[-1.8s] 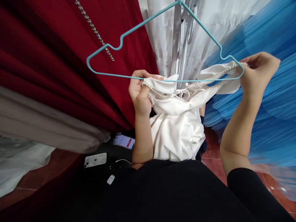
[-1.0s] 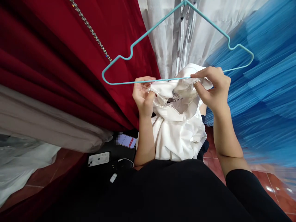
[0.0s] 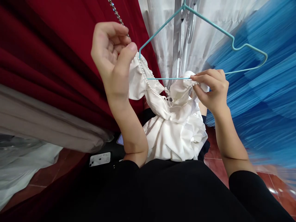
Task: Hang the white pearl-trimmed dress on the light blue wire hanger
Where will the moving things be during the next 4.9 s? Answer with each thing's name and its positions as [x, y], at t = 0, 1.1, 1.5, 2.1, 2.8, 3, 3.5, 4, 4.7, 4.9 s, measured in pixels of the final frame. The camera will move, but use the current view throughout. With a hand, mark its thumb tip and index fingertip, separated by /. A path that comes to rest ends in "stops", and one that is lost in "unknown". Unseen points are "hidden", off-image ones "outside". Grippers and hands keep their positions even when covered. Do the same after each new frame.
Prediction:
light blue wire hanger: [182, 78] [177, 81] [175, 80] [175, 80] [171, 80] [173, 78] [170, 78] [173, 77] stops
white pearl-trimmed dress: [173, 123] [179, 117] [179, 117] [177, 121] [172, 121] [173, 120] [173, 122] [176, 122] [177, 120] [178, 120]
left hand: [135, 44]/[129, 31] [149, 72]/[153, 85] [152, 74]/[155, 86] [152, 75]/[157, 86] [150, 74]/[133, 49] [121, 63]/[129, 52] [144, 85]/[146, 83] [153, 79]/[156, 76] [150, 78]/[153, 78] [150, 78]/[153, 77]
right hand: [195, 83]/[189, 81] [259, 65]/[277, 59] [234, 41]/[238, 36] [172, 89]/[171, 80] [180, 83]/[174, 81] [180, 81]/[176, 81] [177, 80]/[172, 80] [186, 76]/[179, 71] [245, 50]/[244, 47] [242, 60]/[242, 60]

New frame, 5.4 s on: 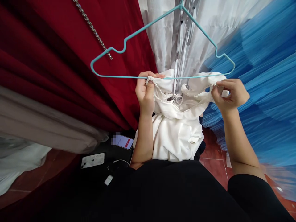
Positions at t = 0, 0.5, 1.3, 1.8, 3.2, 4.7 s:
left hand: [151, 78]/[154, 77] [156, 82]/[159, 79] [105, 55]/[102, 47] [164, 81]/[169, 88] [145, 69]/[149, 83] [142, 78]/[136, 64]
right hand: [214, 86]/[215, 84] [184, 86]/[178, 79] [186, 84]/[182, 81] [186, 83]/[183, 81] [234, 54]/[234, 58] [177, 85]/[170, 80]

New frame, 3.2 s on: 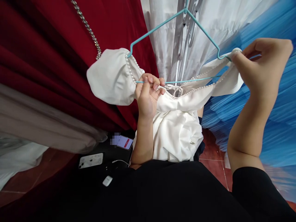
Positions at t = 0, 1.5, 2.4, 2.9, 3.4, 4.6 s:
light blue wire hanger: [175, 82] [169, 78] [172, 81] [168, 78] [173, 80] [179, 81]
left hand: [148, 69]/[151, 83] [144, 78]/[138, 64] [118, 68]/[113, 66] [160, 81]/[158, 72] [156, 80]/[157, 79] [135, 89]/[125, 82]
right hand: [235, 57]/[234, 60] [178, 85]/[172, 80] [182, 87]/[174, 82] [175, 88]/[168, 80] [223, 60]/[221, 58] [196, 86]/[187, 80]

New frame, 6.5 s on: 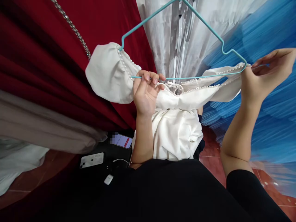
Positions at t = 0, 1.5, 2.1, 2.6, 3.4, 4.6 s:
light blue wire hanger: [176, 78] [169, 80] [170, 79] [168, 79] [169, 79] [177, 79]
white pearl-trimmed dress: [175, 117] [169, 120] [170, 120] [171, 123] [174, 119] [170, 123]
left hand: [148, 73]/[148, 81] [145, 79]/[151, 79] [93, 59]/[100, 51] [157, 80]/[161, 73] [144, 73]/[148, 77] [111, 79]/[105, 74]
right hand: [246, 71]/[266, 63] [176, 86]/[170, 81] [179, 80]/[173, 80] [176, 81]/[170, 80] [247, 57]/[243, 50] [189, 80]/[182, 76]

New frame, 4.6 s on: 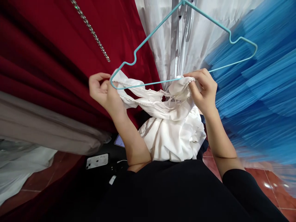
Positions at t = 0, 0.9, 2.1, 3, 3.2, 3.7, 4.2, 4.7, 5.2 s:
light blue wire hanger: [178, 80] [178, 79] [170, 79] [169, 80] [169, 79] [168, 79] [168, 80] [173, 79] [177, 80]
left hand: [113, 82]/[108, 78] [158, 75]/[165, 76] [149, 73]/[153, 81] unknown
right hand: [190, 80]/[183, 77] [187, 80]/[181, 79] [173, 89]/[169, 85] [178, 87]/[172, 80] [178, 88]/[171, 79] [177, 89]/[168, 78] [225, 56]/[225, 46] [212, 84]/[209, 82] [192, 81]/[186, 78]

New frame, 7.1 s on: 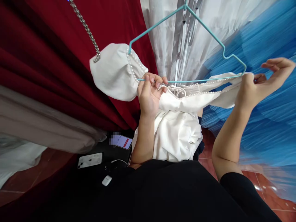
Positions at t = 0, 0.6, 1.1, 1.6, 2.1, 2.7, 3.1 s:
light blue wire hanger: [177, 81] [173, 81] [172, 79] [170, 78] [173, 79] [169, 80] [173, 78]
left hand: [148, 69]/[153, 83] [148, 69]/[153, 84] [155, 75]/[162, 81] unknown
right hand: [248, 78]/[262, 68] [227, 58]/[231, 41] [177, 85]/[172, 79] [180, 86]/[171, 78] [181, 87]/[174, 78] [179, 87]/[171, 78] [206, 73]/[209, 57]

